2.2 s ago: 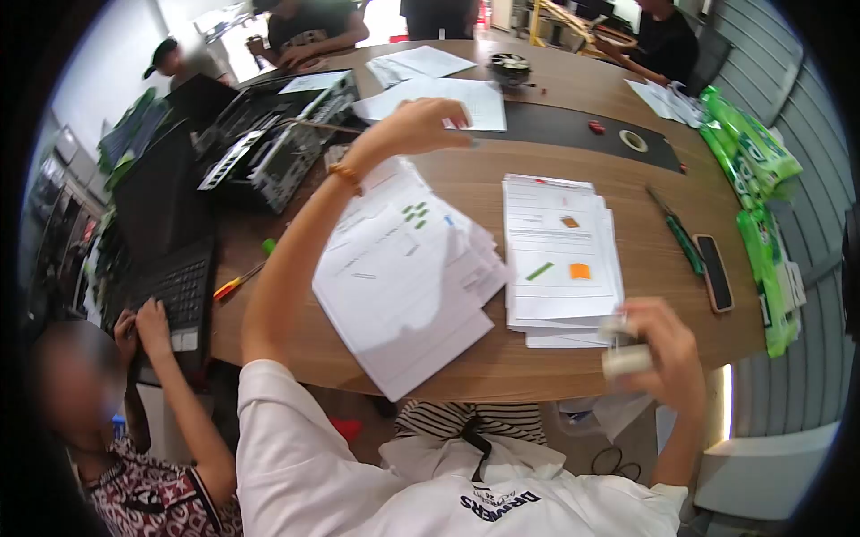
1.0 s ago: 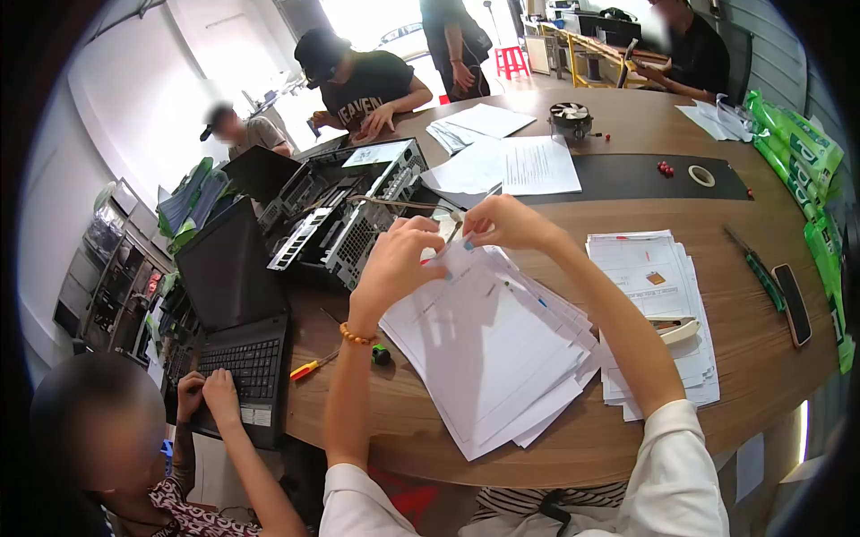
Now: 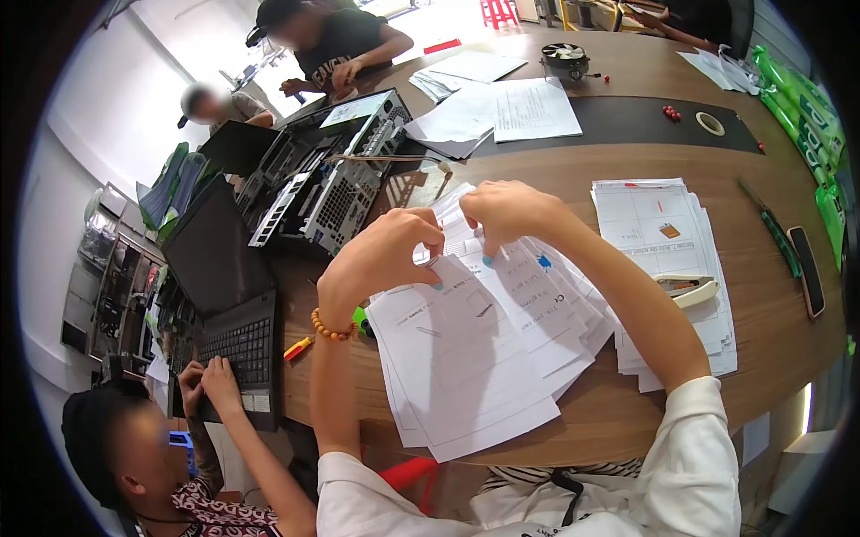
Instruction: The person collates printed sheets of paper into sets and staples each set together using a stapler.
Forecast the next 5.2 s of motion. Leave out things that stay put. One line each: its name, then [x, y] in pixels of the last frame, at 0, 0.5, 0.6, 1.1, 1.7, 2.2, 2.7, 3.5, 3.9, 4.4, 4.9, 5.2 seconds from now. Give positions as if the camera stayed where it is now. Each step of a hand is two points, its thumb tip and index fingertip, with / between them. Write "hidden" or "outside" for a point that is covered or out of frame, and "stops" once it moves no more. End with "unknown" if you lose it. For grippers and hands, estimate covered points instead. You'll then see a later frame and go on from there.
set of black-and-white printed sheets: [464, 352] [476, 342] [465, 338] [474, 337] [468, 330] [470, 331] [467, 264] [474, 271] [416, 149] [356, 183] [358, 159] [379, 155]
left hand: [432, 279]/[429, 259] [428, 271]/[423, 248] [425, 263]/[421, 235] [423, 252]/[420, 225] [406, 260]/[404, 233] [405, 260]/[404, 232] [393, 198]/[396, 149] [416, 184]/[414, 138] [400, 152]/[394, 138] [339, 158]/[326, 142] [351, 158]/[305, 139] [346, 158]/[337, 138]
right hand: [490, 259]/[482, 235] [455, 232]/[441, 211] [453, 198]/[444, 181] [472, 203]/[470, 192] [482, 221]/[497, 199] [482, 233]/[493, 203] [435, 168]/[424, 162] [449, 176]/[441, 164] [484, 80]/[481, 78] [474, 124]/[466, 98] [463, 120]/[457, 96] [455, 141]/[451, 123]

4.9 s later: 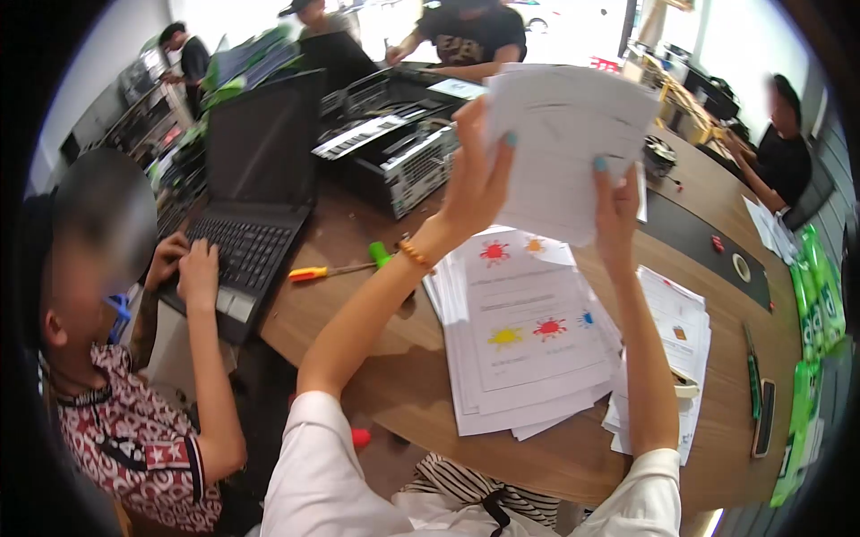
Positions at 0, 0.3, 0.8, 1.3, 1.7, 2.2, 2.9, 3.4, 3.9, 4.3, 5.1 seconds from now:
cream stapler: [684, 384] [684, 384] [684, 384] [684, 384] [684, 384] [684, 384] [695, 346] [625, 309] [620, 304] [627, 307] [692, 397]
set of black-and-white printed sheets: [564, 150] [551, 155] [590, 132] [529, 300] [539, 319] [561, 322] [565, 368] [561, 375] [557, 378] [557, 387] [657, 356]
left hand: [513, 138]/[483, 94] [497, 133]/[492, 110] [460, 38]/outside [525, 205]/[528, 203] [538, 229]/[547, 216] [550, 237]/[558, 222] [572, 287]/[584, 282] [575, 294]/[581, 295] [577, 298]/[578, 300] [581, 306]/[586, 305] [677, 281]/[682, 273]
right hand: [598, 165]/[601, 144] [579, 177]/[579, 160] [606, 151]/[602, 126] [565, 274]/[563, 253] [572, 268]/[575, 233] [595, 274]/[599, 237] [686, 369]/[701, 340] [644, 316]/[647, 308] [635, 310]/[639, 309] [638, 325]/[647, 313] [695, 420]/[705, 408]

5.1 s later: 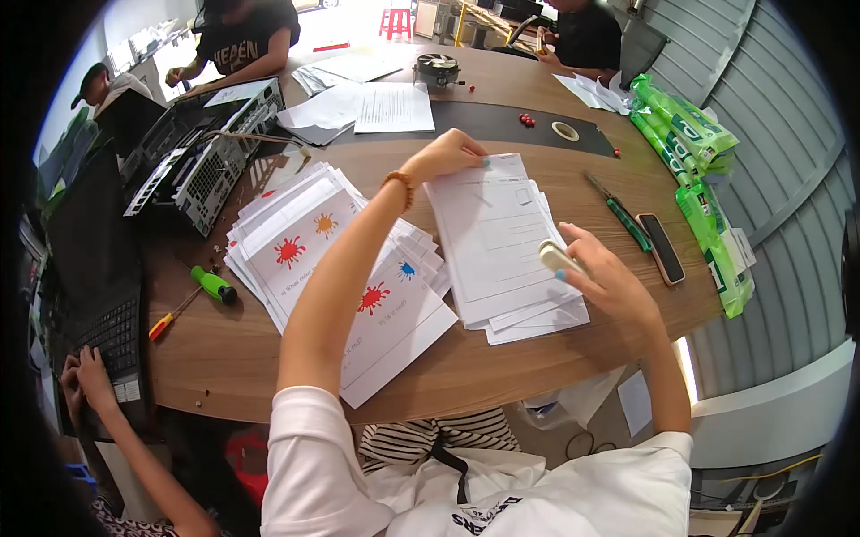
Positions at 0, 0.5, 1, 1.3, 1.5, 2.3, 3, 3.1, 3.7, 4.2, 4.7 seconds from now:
cream stapler: [559, 260] [563, 242] [516, 244] [464, 266] [513, 246] stops
set of sheets with colorful paint splats: [352, 282] [352, 282] [375, 382] [369, 377] [361, 373] [345, 289] [345, 280] [342, 278] [346, 284] [344, 295] [348, 306]
left hand: [481, 164]/[485, 156] [491, 169]/[491, 164] [326, 255]/[296, 242] [324, 252]/[305, 243] [306, 271]/[267, 258] [296, 249]/[283, 237] [292, 249]/[281, 240] [292, 249]/[277, 239] [292, 229]/[288, 214] [300, 238]/[302, 224] [310, 240]/[306, 238]
right hand: [563, 277]/[570, 262] [561, 259]/[571, 235] [502, 264]/[521, 240] [402, 294]/[422, 262] [361, 339]/[360, 295] [340, 184]/[347, 183] [331, 186]/[334, 177] [328, 201]/[327, 194] [349, 210]/[337, 207] [345, 170]/[345, 168] [339, 184]/[346, 180]

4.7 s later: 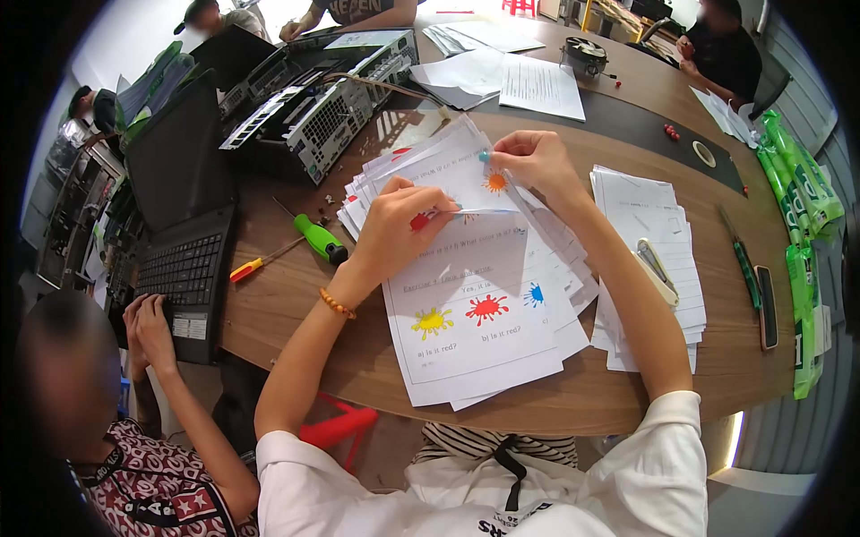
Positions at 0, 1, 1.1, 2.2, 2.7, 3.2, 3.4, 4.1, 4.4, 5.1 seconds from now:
set of sheets with colorful paint splats: [470, 293] [471, 297] [472, 297] [473, 295] [468, 273] [480, 247] [480, 268] [462, 198] [462, 215] [466, 237]
left hand: [450, 215]/[447, 212] [452, 223]/[444, 227] [453, 223]/[443, 227] [453, 223]/[441, 231] [436, 192]/[433, 190] [403, 182]/[413, 118] [415, 187]/[435, 141] [398, 162]/[401, 154] [393, 159]/[404, 154] [382, 157]/[394, 149]
right hand: [489, 159]/[495, 155] [489, 173]/[491, 149] [493, 181]/[492, 159] [489, 192]/[484, 175] [490, 142]/[488, 147] [471, 135]/[467, 146] [462, 164]/[459, 150] [498, 101]/[487, 100] [507, 92]/[497, 71] [497, 123]/[477, 121]

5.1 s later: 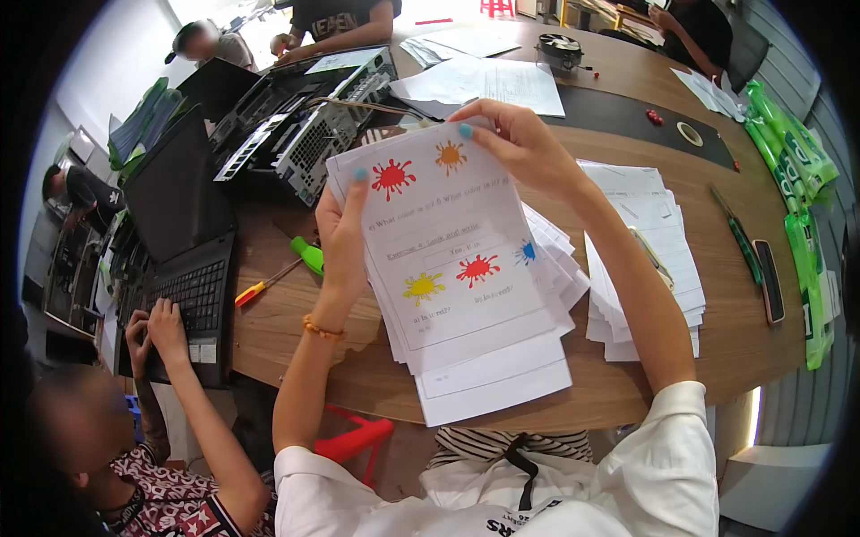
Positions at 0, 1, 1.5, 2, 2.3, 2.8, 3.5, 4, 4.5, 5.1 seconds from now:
cream stapler: [652, 258] [665, 191] [609, 225] [607, 252] [614, 241] [602, 250] [743, 234] [767, 312] [757, 241] [711, 258]
set of sheets with colorful paint splats: [450, 244] [486, 292] [482, 291] [493, 301] [513, 289] [495, 319] [645, 295] [652, 326] [640, 300] [647, 313]
left hand: [361, 176]/[373, 168] [426, 250]/[460, 218] [430, 265]/[468, 234] [450, 281]/[487, 253] [494, 261]/[524, 186] [566, 266]/[566, 240] [650, 201]/[646, 194] [683, 240]/[686, 231] [643, 209]/[639, 199] [654, 230]/[648, 223]
right hand: [468, 131]/[449, 131] [653, 217]/[665, 166] [606, 247]/[632, 209] [604, 279]/[629, 246] [610, 267]/[637, 240] [619, 264]/[632, 252] [735, 266]/[760, 226] [771, 343]/[781, 304] [765, 259]/[754, 247] [704, 282]/[739, 242]

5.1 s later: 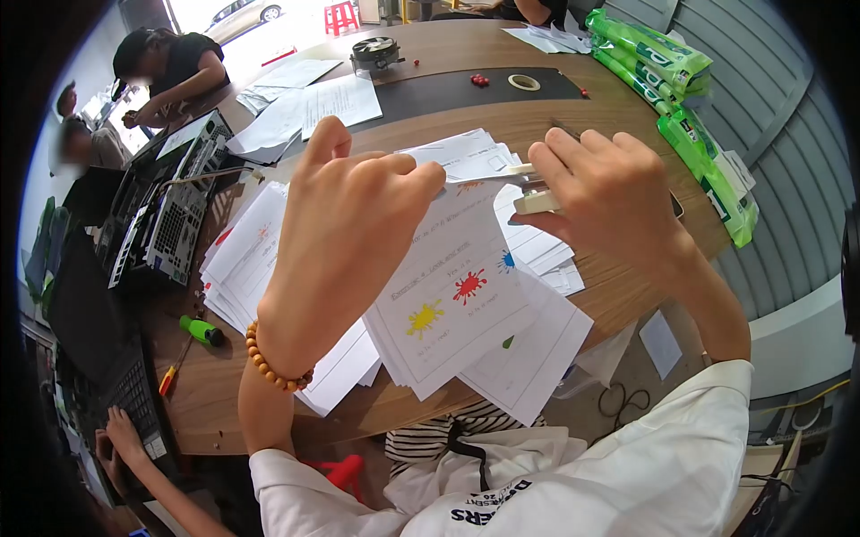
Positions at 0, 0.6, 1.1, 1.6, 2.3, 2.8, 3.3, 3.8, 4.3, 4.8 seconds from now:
cream stapler: [537, 189] [530, 190] [521, 190] [623, 200] [569, 406] [754, 282] [336, 434] [321, 431] [337, 334] [326, 326]
set of sheets with colorful paint splats: [450, 275] [451, 281] [449, 287] [437, 239] [456, 194] stops
sheet with red, blue and green shapes: [527, 349] [527, 349] [527, 349] [527, 349] [489, 318] [432, 231] [281, 313] [290, 300] [286, 313] [293, 309]
left hand: [425, 193]/[413, 190] [421, 196]/[410, 193] [421, 203]/[416, 213] [393, 150]/[395, 145] [387, 264]/[382, 240] [244, 299]/[242, 277] [263, 269]/[248, 258] [268, 257]/[259, 242] [253, 274]/[243, 269] [252, 278]/[247, 280]
right hand: [532, 217]/[552, 161] [526, 211]/[552, 170] [516, 214]/[524, 174] [596, 230]/[635, 190] [557, 380]/[568, 377] [663, 240]/[716, 228] [337, 403]/[341, 399] [327, 403]/[319, 395] [352, 344]/[321, 297] [338, 340]/[325, 299]

